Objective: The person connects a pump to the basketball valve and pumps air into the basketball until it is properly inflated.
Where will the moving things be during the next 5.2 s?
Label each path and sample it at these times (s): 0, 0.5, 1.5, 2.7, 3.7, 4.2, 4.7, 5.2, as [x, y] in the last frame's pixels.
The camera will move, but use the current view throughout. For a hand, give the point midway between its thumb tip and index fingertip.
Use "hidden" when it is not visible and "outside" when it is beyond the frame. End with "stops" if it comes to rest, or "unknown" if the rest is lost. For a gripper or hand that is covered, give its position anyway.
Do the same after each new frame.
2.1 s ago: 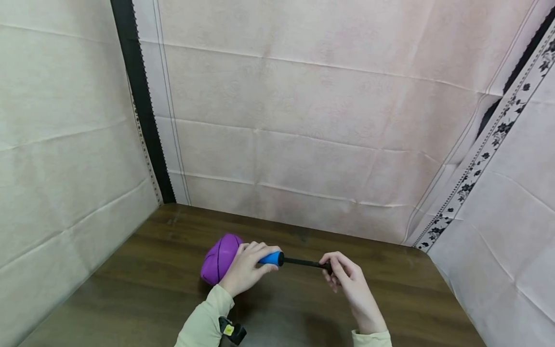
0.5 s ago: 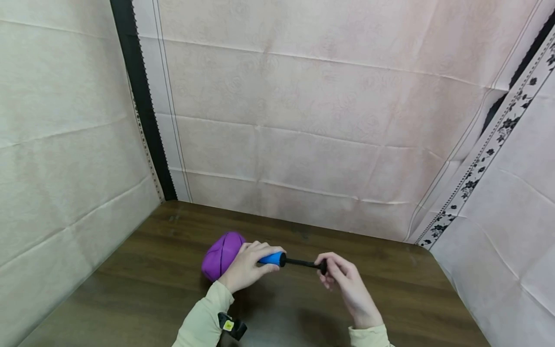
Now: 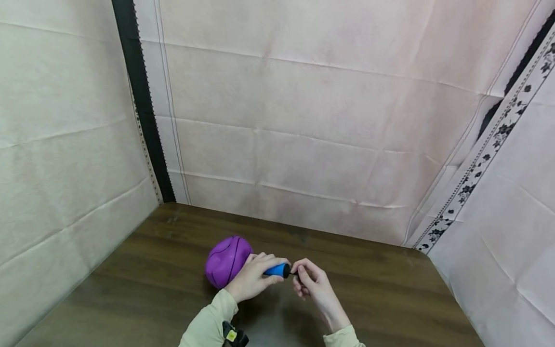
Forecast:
blue and black hand pump: [278, 270] [272, 262] [276, 266] [279, 265] [274, 261] [275, 264] [275, 264] [273, 259]
right hand: [294, 268] [312, 262] [297, 265] [303, 266] [321, 260] [306, 261] [296, 262] [318, 257]

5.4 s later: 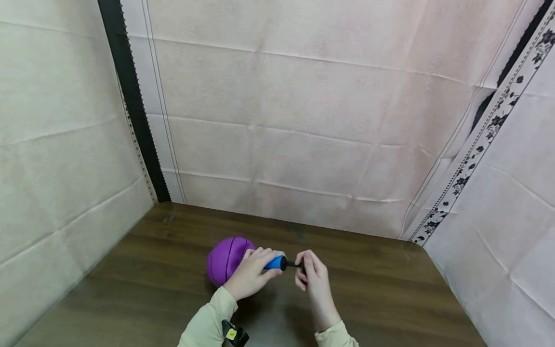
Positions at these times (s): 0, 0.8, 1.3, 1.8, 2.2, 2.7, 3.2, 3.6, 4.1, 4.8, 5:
purple basketball: [231, 262] [231, 262] [225, 258] [234, 262] [227, 259] [232, 262] [233, 263] [229, 261] [227, 262] [237, 274] [238, 274]
blue and black hand pump: [277, 262] [276, 265] [268, 259] [278, 268] [271, 260] [278, 264] [280, 265] [280, 261] [281, 265] [287, 265] [288, 266]
left hand: [283, 263] [284, 266] [276, 259] [285, 268] [279, 261] [286, 264] [287, 265] [287, 264] [287, 265] [296, 266] [294, 266]
right hand: [300, 258] [302, 260] [318, 260] [299, 272] [309, 264] [297, 263] [296, 265] [308, 263] [293, 264] [315, 265] [303, 263]

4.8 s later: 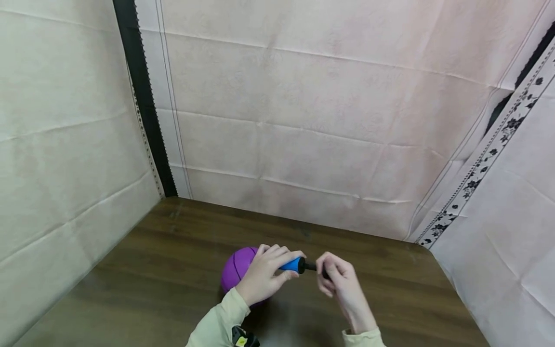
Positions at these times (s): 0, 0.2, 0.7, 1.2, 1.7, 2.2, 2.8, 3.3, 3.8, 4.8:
purple basketball: [245, 271] [245, 271] [249, 274] [248, 274] [250, 276] [249, 276] [246, 275] [245, 273] [233, 247] [240, 266]
left hand: [303, 266] [301, 266] [304, 262] [301, 263] [305, 264] [305, 267] [298, 262] [299, 263] [295, 254] [295, 256]
right hand: [323, 265] [310, 263] [343, 255] [320, 258] [323, 258] [354, 262] [325, 257] [319, 258] [322, 259] [345, 253]

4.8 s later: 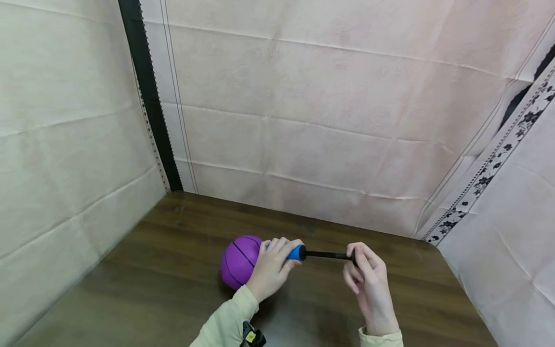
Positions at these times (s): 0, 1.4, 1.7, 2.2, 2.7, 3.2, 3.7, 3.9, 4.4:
left hand: [300, 252] [305, 258] [299, 253] [303, 258] [304, 256] [301, 253] [308, 260] stops
right hand: [351, 251] [317, 256] [347, 251] [316, 255] [323, 249] [340, 250] [319, 255] [321, 256] [324, 261]

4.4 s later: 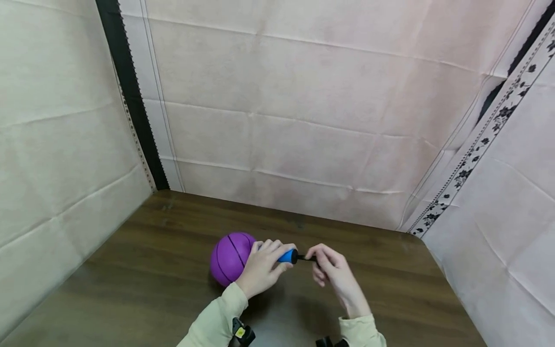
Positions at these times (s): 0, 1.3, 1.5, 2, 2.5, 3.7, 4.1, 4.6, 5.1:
purple basketball: [235, 259] [232, 257] [230, 256] [233, 258] [233, 257] [248, 256] [246, 255] [247, 255] [240, 254]
right hand: [310, 256] [314, 254] [332, 252] [300, 256] [316, 257] [304, 259] [337, 262] [315, 264] [339, 261]

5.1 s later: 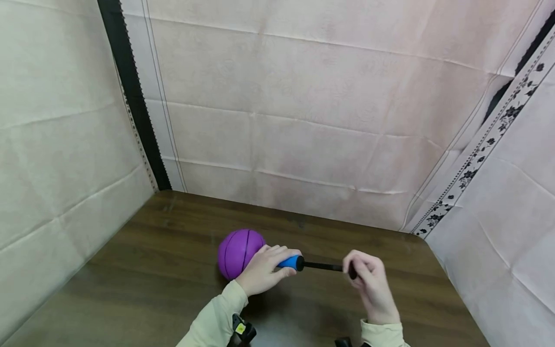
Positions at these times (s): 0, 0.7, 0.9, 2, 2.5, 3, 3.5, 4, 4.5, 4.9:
blue and black hand pump: [292, 262] [295, 262] [297, 265] [287, 262] [293, 266] [292, 263] [285, 259] [291, 262] [281, 256] [284, 257]
left hand: [299, 264] [301, 263] [301, 265] [293, 263] [298, 266] [298, 262] [292, 260] [296, 262] [287, 256] [288, 259]
right hand: [342, 264] [315, 260] [318, 262] [338, 263] [314, 266] [317, 257] [343, 255] [313, 255] [331, 261] [298, 260]

